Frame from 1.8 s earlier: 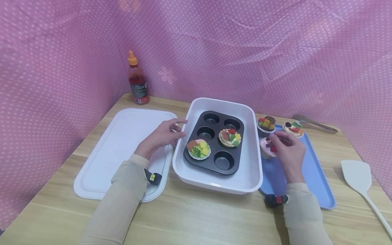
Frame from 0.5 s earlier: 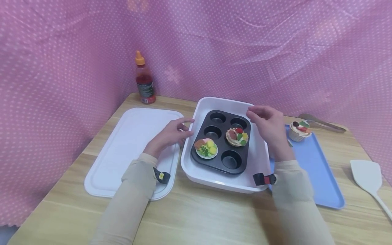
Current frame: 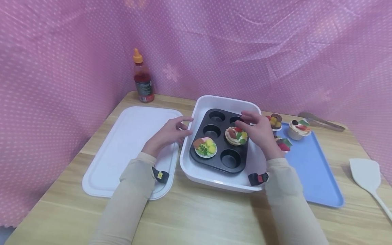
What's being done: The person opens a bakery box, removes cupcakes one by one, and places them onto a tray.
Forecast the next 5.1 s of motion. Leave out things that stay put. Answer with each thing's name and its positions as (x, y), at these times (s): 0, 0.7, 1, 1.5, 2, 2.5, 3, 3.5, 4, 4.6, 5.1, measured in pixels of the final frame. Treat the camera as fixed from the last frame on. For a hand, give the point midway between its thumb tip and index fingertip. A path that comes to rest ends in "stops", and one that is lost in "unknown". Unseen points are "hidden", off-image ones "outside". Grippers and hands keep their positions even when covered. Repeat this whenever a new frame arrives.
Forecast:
right hand: (236, 117) (229, 130) (228, 132) (229, 133) (229, 132) (229, 133) (229, 133) (229, 134) (228, 134) (228, 131) (229, 130)

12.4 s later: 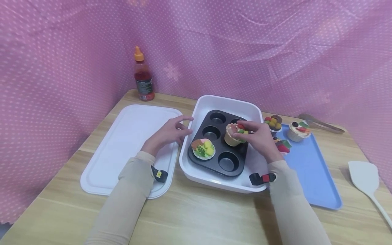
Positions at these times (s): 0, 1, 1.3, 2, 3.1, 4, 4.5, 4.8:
cream cupcake with red, green and yellow toppings: (235, 134) (238, 132) (239, 132) (255, 130) (296, 138) (311, 145) (309, 150) (308, 150)
right hand: (232, 128) (234, 128) (236, 127) (251, 127) (295, 133) (308, 140) (306, 144) (306, 145)

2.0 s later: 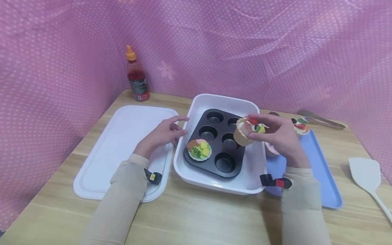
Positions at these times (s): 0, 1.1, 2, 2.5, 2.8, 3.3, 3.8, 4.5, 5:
cream cupcake with red, green and yellow toppings: (248, 131) (293, 137) (308, 144) (307, 149) stops
right hand: (246, 126) (292, 131) (306, 137) (304, 142) (305, 143) (306, 132) (260, 123) (196, 143) (190, 142)

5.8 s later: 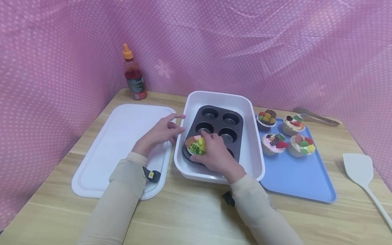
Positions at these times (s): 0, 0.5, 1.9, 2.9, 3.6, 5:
cupcake with yellow fruit, green sprinkles and brown biscuit: (197, 146) (196, 145) (198, 143) (208, 137) (241, 128) (282, 147)
right hand: (193, 143) (194, 145) (195, 143) (204, 136) (237, 126) (278, 143)

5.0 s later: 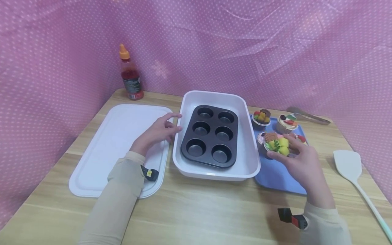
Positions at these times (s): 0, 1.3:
cupcake with yellow fruit, green sprinkles and brown biscuit: (276, 145) (275, 168)
right hand: (272, 142) (272, 165)

